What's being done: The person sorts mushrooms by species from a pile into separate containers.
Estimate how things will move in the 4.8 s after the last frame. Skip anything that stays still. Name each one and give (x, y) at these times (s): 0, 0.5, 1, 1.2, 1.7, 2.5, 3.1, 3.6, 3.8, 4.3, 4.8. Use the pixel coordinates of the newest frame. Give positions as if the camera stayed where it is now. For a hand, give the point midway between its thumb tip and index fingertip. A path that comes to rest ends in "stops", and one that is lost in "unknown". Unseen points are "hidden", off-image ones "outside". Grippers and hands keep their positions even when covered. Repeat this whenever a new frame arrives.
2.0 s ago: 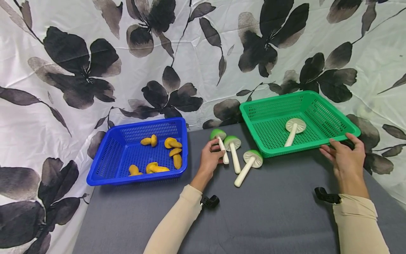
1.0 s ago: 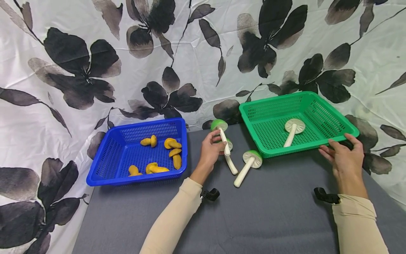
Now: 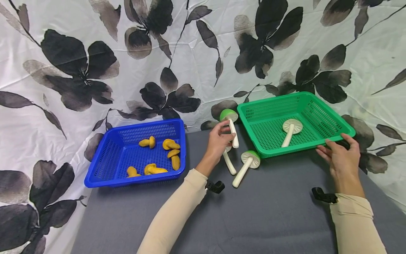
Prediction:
green-capped mushroom with white stem: (232, 125) (241, 121) (248, 118) (250, 118) (257, 118) (278, 132) stops
left hand: (237, 127) (247, 124) (255, 121) (258, 121) (264, 121) (264, 123) (246, 126) (230, 133) (226, 136) (222, 146) (223, 150)

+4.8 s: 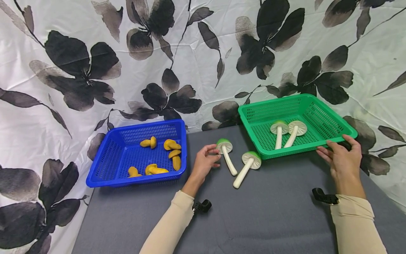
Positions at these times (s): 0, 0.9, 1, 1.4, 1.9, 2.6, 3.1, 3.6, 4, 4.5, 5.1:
green-capped mushroom with curved white stem: (226, 155) (226, 155) (226, 155) (228, 154) (226, 153) (224, 144) (226, 139) (231, 131) (236, 126) (244, 121) (252, 119)
left hand: (224, 151) (230, 154) (231, 154) (233, 154) (232, 153) (229, 145) (231, 139) (236, 132) (242, 127) (249, 121) (257, 119)

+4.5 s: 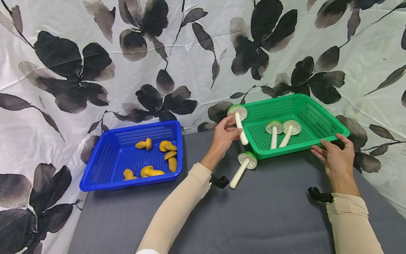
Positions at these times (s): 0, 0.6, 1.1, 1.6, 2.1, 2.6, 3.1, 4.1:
green-capped mushroom with curved white stem: (239, 122) (247, 120) (255, 119) (262, 134) stops
left hand: (244, 122) (252, 119) (259, 119) (258, 122) (248, 125) (241, 137) (239, 146) (242, 161)

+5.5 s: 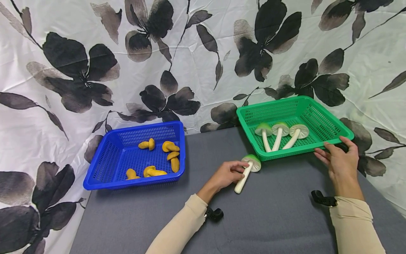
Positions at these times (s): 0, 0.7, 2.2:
green-capped mushroom with thick straight stem: (247, 171) (242, 167) (239, 140)
left hand: (252, 172) (247, 167) (245, 139)

